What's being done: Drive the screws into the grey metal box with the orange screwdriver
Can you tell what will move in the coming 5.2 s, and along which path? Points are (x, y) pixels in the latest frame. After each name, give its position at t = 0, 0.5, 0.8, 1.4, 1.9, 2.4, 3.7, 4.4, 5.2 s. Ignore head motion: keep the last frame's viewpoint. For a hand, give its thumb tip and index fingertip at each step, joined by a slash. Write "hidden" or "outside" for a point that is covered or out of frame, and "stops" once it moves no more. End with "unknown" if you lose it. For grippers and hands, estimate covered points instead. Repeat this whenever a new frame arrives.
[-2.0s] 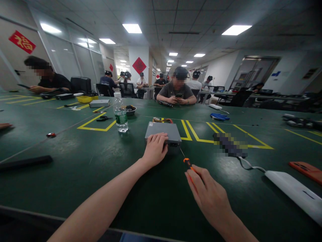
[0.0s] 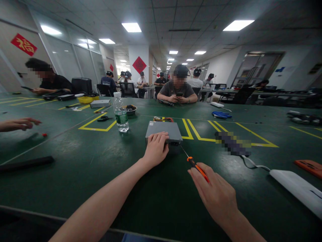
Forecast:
orange and black screwdriver: (193, 164) (191, 165) (189, 165) (190, 164) (190, 165) (191, 164) (184, 162) (183, 161) (174, 167)
right hand: (197, 174)/(191, 169) (192, 176)/(190, 172) (194, 177)/(189, 173) (193, 177)/(188, 171) (193, 177)/(190, 173) (194, 177)/(189, 171) (187, 170)/(185, 168) (188, 169)/(186, 166) (169, 189)/(167, 182)

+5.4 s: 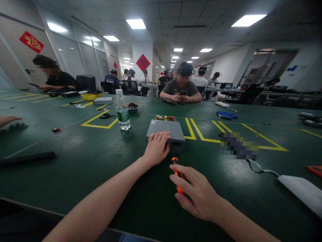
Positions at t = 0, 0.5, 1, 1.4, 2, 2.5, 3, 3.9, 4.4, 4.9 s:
right hand: (177, 192)/(172, 180) (178, 198)/(175, 177) (174, 199)/(174, 180) (176, 194)/(174, 181) (173, 199)/(176, 181) (175, 195)/(176, 182) (174, 197)/(173, 183) (179, 196)/(175, 179) (175, 200)/(176, 182) (180, 198)/(179, 177)

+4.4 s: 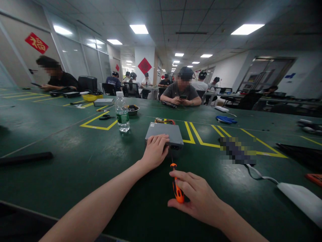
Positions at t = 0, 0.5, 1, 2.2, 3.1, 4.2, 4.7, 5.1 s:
orange and black screwdriver: (175, 173) (179, 172) (176, 172) (181, 172) (194, 169) (188, 173) (189, 170) (189, 169)
right hand: (172, 206)/(173, 187) (177, 203)/(177, 182) (176, 206)/(179, 184) (178, 201)/(181, 180) (194, 179)/(189, 175) (188, 195)/(181, 181) (189, 185)/(183, 182) (190, 184)/(185, 177)

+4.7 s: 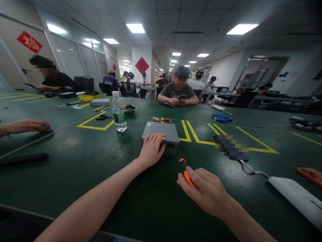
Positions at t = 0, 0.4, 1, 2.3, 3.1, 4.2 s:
right hand: (184, 181)/(178, 178) (184, 180)/(180, 173) (184, 179)/(179, 174) (189, 174)/(186, 173) (188, 174)/(188, 173) (189, 175)/(189, 170)

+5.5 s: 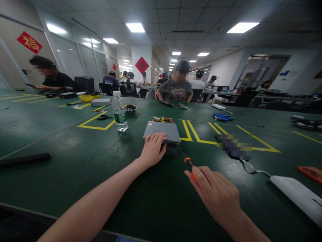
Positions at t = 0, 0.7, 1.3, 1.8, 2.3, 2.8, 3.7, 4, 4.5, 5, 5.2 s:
orange and black screwdriver: (190, 165) (188, 168) (179, 167) (174, 167) (172, 167) (177, 165) (172, 166) (172, 167) (174, 168) stops
right hand: (189, 174)/(191, 171) (188, 174)/(190, 175) (179, 173)/(179, 172) (174, 183)/(172, 174) (170, 186)/(166, 175) (179, 178)/(176, 171) (175, 183)/(167, 175) (176, 185)/(164, 178) (177, 182)/(169, 180) (174, 182)/(172, 173) (179, 180)/(171, 177)

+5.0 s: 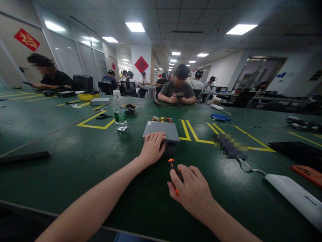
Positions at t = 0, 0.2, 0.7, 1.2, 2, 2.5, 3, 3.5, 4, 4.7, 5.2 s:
orange and black screwdriver: (173, 167) (174, 166) (174, 165) (173, 165) (173, 166) (175, 164) (176, 167) (179, 163) (170, 167) stops
left hand: (164, 144)/(166, 140) (164, 144)/(166, 140) (164, 144)/(167, 140) (164, 144)/(166, 140) (163, 144)/(166, 140) (164, 144)/(167, 139) (164, 144)/(166, 140) (164, 144)/(166, 140) (164, 146)/(168, 140) (166, 148)/(167, 150) (164, 147)/(169, 140)
right hand: (172, 180)/(171, 172) (178, 178)/(170, 175) (177, 180)/(169, 175) (174, 180)/(169, 179) (176, 178)/(168, 177) (177, 176)/(173, 171) (175, 175)/(177, 172) (180, 164)/(179, 171) (167, 167)/(166, 176) (172, 187)/(172, 161) (175, 183)/(169, 184)

